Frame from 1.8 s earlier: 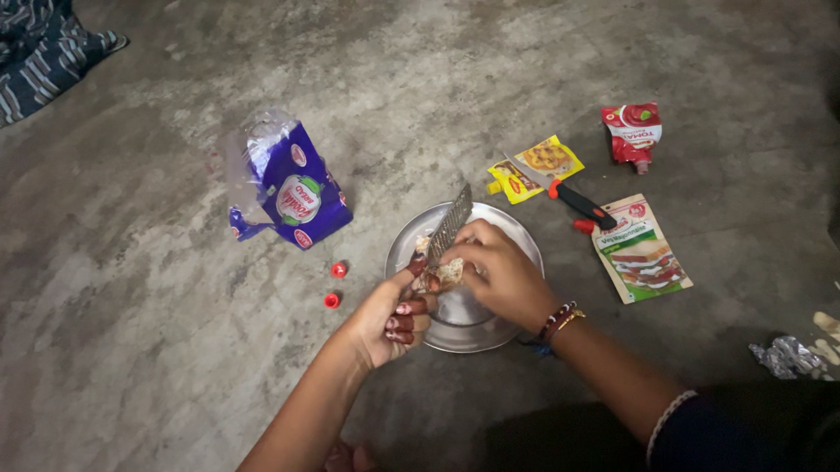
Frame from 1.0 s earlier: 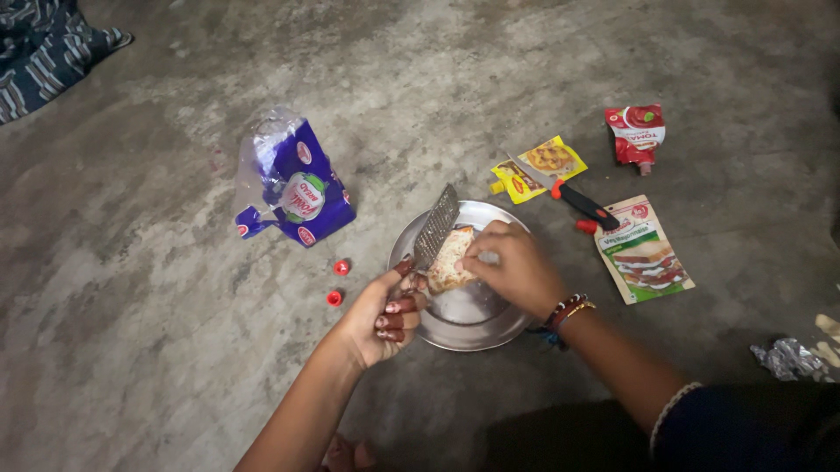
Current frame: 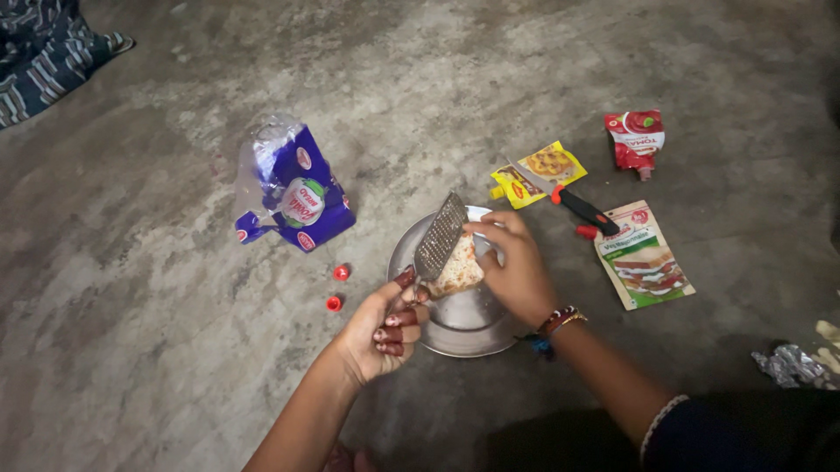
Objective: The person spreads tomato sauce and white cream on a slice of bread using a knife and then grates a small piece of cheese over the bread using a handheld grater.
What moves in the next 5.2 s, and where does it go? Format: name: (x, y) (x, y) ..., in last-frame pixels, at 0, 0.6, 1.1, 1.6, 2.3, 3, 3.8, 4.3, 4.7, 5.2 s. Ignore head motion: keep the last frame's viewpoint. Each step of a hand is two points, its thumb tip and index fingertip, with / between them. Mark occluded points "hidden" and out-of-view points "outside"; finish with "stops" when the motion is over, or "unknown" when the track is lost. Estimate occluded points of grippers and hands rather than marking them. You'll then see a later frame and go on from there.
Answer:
metal handheld grater: (438, 240) (440, 240) (437, 239) (437, 242) (438, 242) (436, 245) (428, 244) (428, 243) (427, 244) (421, 243)
right hand: (484, 253)/(465, 225) (487, 258)/(460, 225) (471, 266)/(477, 257) (463, 265)/(461, 251) (464, 258)/(466, 247) (456, 278)/(441, 257) (469, 264)/(479, 260) (468, 264)/(468, 257) (468, 274)/(476, 260) (477, 275)/(481, 259)

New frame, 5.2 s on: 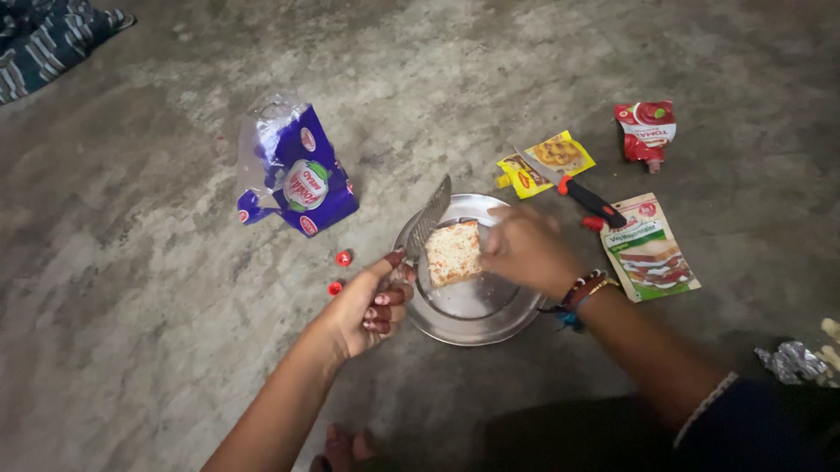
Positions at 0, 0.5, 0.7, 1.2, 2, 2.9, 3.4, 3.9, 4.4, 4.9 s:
metal handheld grater: (427, 222) (455, 220) (476, 217) (471, 214) (463, 220) (423, 220) (426, 218) (434, 222) (507, 170) (519, 112)
left hand: (401, 254)/(409, 278) (427, 268)/(429, 263) (440, 277)/(439, 263) (437, 276)/(439, 272) (429, 275)/(427, 269) (397, 275)/(396, 270) (402, 274)/(400, 269) (407, 276)/(403, 276) (467, 261)/(472, 231) (472, 265)/(466, 221)
right hand: (482, 257)/(487, 240) (492, 260)/(474, 255) (494, 262)/(477, 253) (509, 246)/(511, 238) (507, 240)/(497, 213) (515, 263)/(486, 237) (497, 268)/(477, 239) (515, 253)/(494, 230) (475, 226)/(461, 222) (544, 168)/(531, 171)

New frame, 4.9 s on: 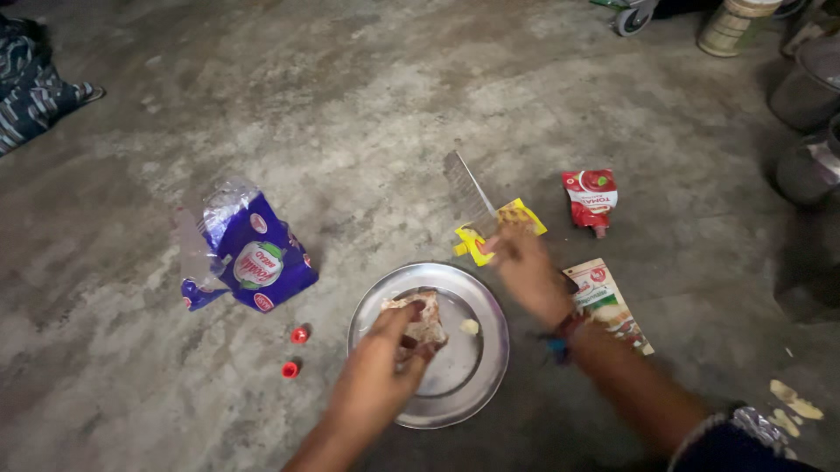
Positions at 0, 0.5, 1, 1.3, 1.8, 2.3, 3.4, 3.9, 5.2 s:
metal handheld grater: (471, 191) (523, 210) (517, 216) stops
bread slice with sauce and cheese: (415, 321) (415, 321) (408, 316) (413, 316) (389, 324) (333, 324) (292, 344) (311, 343) (318, 357)
left hand: (428, 349)/(421, 303) (359, 339)/(361, 339) (362, 320)/(371, 307) (362, 320)/(374, 311) (350, 316)/(381, 307) (299, 323)/(330, 312) (264, 347)/(289, 331) (284, 344)/(309, 326) (289, 344)/(316, 329)
right hand: (499, 241)/(488, 245) (553, 238)/(553, 226) (444, 334)/(445, 295) (448, 330)/(444, 295) (442, 328)/(439, 307) (466, 313)/(450, 297) (413, 289)/(396, 287) (401, 297)/(404, 295) (351, 291)/(351, 305)

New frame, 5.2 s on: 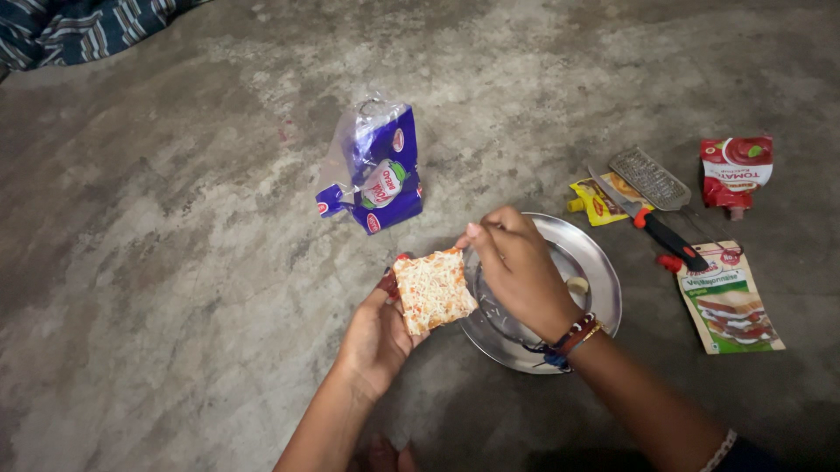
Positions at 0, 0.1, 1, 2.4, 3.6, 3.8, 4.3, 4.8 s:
bread slice with sauce and cheese: (434, 290) (434, 291) (394, 288) (403, 292) (411, 299) (410, 298) (414, 294) (415, 292)
left hand: (392, 273)/(416, 264) (391, 275)/(413, 260) (355, 286)/(380, 273) (363, 284)/(385, 277) (372, 290)/(397, 283) (369, 288)/(397, 279) (376, 284)/(402, 277) (376, 285)/(399, 269)
right hand: (472, 230)/(463, 245) (474, 231)/(465, 243) (522, 262)/(502, 240) (506, 279)/(483, 264) (507, 291)/(481, 277) (501, 297)/(480, 280) (509, 281)/(487, 270) (517, 320)/(486, 312)

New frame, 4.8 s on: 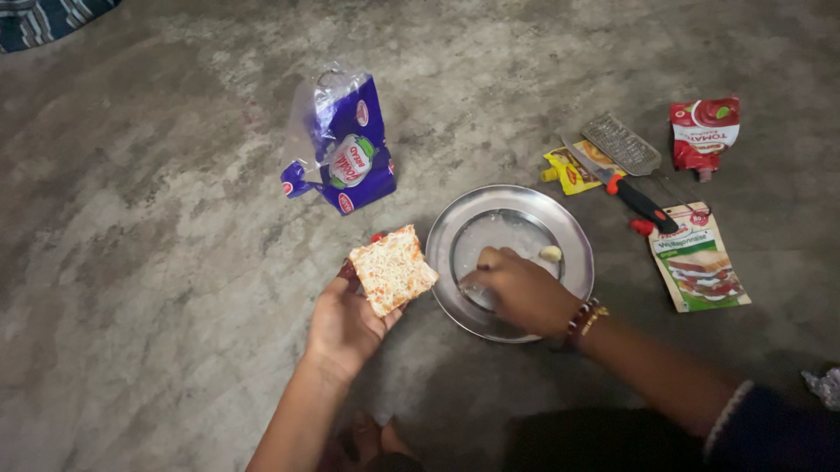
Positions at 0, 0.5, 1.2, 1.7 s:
left hand: (352, 265)/(375, 248) (353, 261)/(378, 245) (361, 266)/(388, 258) (364, 268)/(389, 262)
right hand: (495, 292)/(464, 285) (496, 270)/(470, 264) (500, 279)/(481, 276) (483, 304)/(481, 289)

